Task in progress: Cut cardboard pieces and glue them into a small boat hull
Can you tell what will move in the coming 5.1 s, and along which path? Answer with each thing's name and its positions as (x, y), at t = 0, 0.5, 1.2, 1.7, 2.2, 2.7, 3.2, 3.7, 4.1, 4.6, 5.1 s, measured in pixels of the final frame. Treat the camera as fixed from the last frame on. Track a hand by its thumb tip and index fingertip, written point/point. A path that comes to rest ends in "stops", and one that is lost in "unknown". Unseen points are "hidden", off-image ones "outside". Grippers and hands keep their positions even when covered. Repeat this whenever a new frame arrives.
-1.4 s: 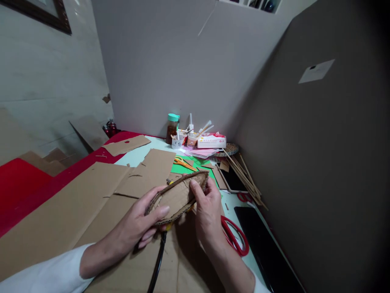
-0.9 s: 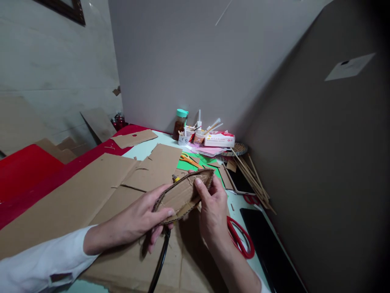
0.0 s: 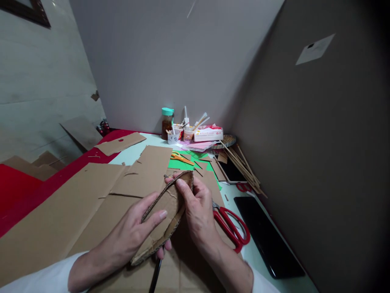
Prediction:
cardboard boat hull: (165, 218) (157, 204) (154, 187) (158, 187) (155, 190) (156, 195) (162, 219) (176, 202) (170, 199) (173, 196) (169, 203)
pointed oval cardboard piece with blue print on one side: (164, 214) (157, 203) (154, 184) (160, 181) (154, 185) (155, 189) (164, 212) (175, 202) (170, 198) (173, 196) (168, 203)
left hand: (172, 208)/(169, 193) (166, 195)/(170, 187) (144, 178)/(150, 168) (153, 188)/(156, 172) (158, 192)/(160, 175) (161, 196)/(164, 180) (173, 217)/(175, 200) (181, 223)/(175, 201) (171, 212)/(169, 204) (173, 211)/(165, 197) (172, 210)/(166, 200)
right hand: (178, 179)/(171, 179) (173, 178)/(175, 171) (164, 194)/(160, 191) (162, 199)/(161, 180) (169, 192)/(162, 196) (166, 197)/(168, 175) (163, 192)/(168, 177) (181, 179)/(182, 171) (175, 181)/(176, 178) (178, 181)/(180, 175) (169, 188)/(170, 179)

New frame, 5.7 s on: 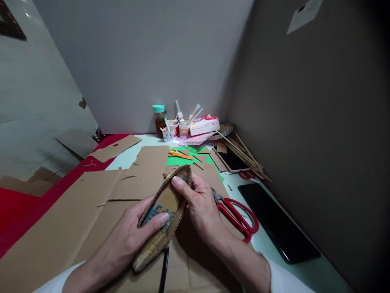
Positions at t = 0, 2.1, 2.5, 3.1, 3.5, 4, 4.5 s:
cardboard boat hull: (163, 218) (95, 185) (105, 185) (122, 189) (130, 187) (105, 170) (90, 164)
pointed oval cardboard piece with blue print on one side: (163, 212) (103, 188) (112, 187) (129, 190) (141, 192) (153, 188) (144, 204)
yellow hot glue gun: hidden (181, 193) (177, 192) (171, 190) (171, 184) (171, 184) (170, 193)
left hand: (173, 213)/(174, 204) (98, 173)/(98, 164) (105, 176)/(108, 167) (119, 191)/(124, 171) (128, 198)/(135, 175) (110, 175)/(109, 158) (89, 166)/(89, 151)
right hand: (174, 178)/(166, 180) (163, 222)/(165, 211) unknown

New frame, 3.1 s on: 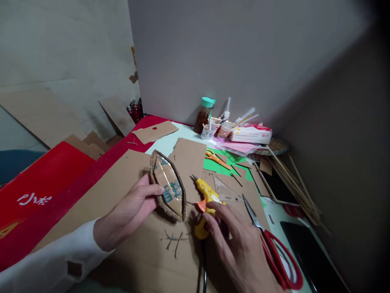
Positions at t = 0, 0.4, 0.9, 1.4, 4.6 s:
cardboard boat hull: (168, 186) (182, 191) (162, 166) (148, 154) (173, 192)
pointed oval cardboard piece with blue print on one side: (168, 184) (182, 191) (194, 191) (181, 206) (181, 206)
left hand: (167, 188)/(170, 166) (182, 205)/(185, 177) (168, 175)/(164, 153) (149, 157)/(147, 139) (168, 189)/(183, 181)
right hand: (207, 217)/(200, 212) (179, 216)/(191, 193) (192, 212)/(199, 187) (198, 217)/(211, 200) unknown

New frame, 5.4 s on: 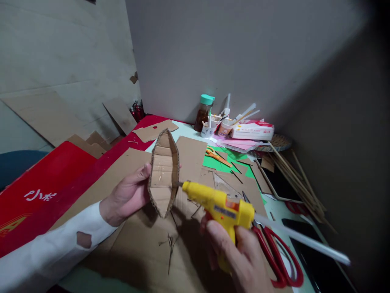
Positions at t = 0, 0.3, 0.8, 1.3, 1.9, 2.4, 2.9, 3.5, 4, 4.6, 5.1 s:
cardboard boat hull: (165, 173) (152, 160) (150, 167) (156, 173) (167, 189) (165, 192) (170, 197) (174, 211) (179, 207) (176, 207) (178, 210)
pointed oval cardboard piece with blue print on one side: hidden (179, 202) (179, 202) (177, 191) (167, 186) (167, 188) (171, 195) (174, 209) (178, 205) stops
yellow hot glue gun: (224, 211) (238, 198) (230, 205) (236, 208) stops
left hand: (155, 160)/(170, 156) (143, 151)/(155, 143) (143, 156)/(158, 151) (147, 161)/(160, 154) (159, 175)/(173, 168) (172, 181)/(176, 167) (181, 191)/(183, 177) (187, 205)/(186, 185) (190, 218)/(186, 196) (188, 217)/(186, 197) unknown
right hand: (212, 211)/(205, 221) (224, 194)/(217, 207) (231, 213)/(234, 227) (184, 205)/(183, 196) (174, 188)/(179, 183) (178, 194)/(178, 198) (182, 188)/(187, 176) (182, 189)/(182, 185) (187, 186)/(185, 179) (197, 181)/(191, 175) (199, 181)/(195, 173)

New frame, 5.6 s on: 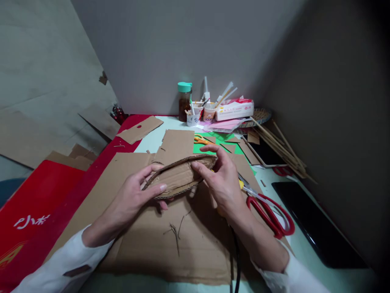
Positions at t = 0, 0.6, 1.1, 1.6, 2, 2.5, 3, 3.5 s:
cardboard boat hull: (179, 177) (174, 175) (160, 190) (160, 198) (168, 193) (177, 182) (174, 185) (150, 185)
pointed oval cardboard piece with blue print on one side: (179, 177) (173, 173) (160, 189) (159, 197) (166, 192) (176, 181) (173, 183) (150, 184)
left hand: (170, 184)/(169, 173) (156, 165)/(158, 158) (146, 163)/(148, 158) (150, 170)/(150, 171) (161, 162)/(161, 160) (178, 159)/(177, 147) (175, 162)/(176, 152) (155, 147)/(156, 142)
right hand: (196, 164)/(200, 152) (189, 168)/(195, 165) (171, 190)/(170, 180) (167, 198)/(166, 190) (170, 189)/(169, 179) unknown

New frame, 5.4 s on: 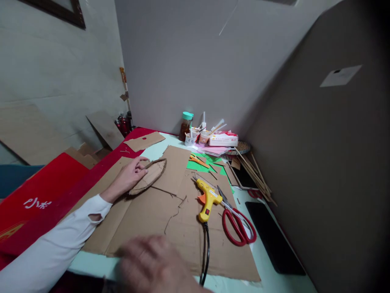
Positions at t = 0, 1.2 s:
left hand: (150, 170)/(150, 162) (154, 173)/(154, 169)

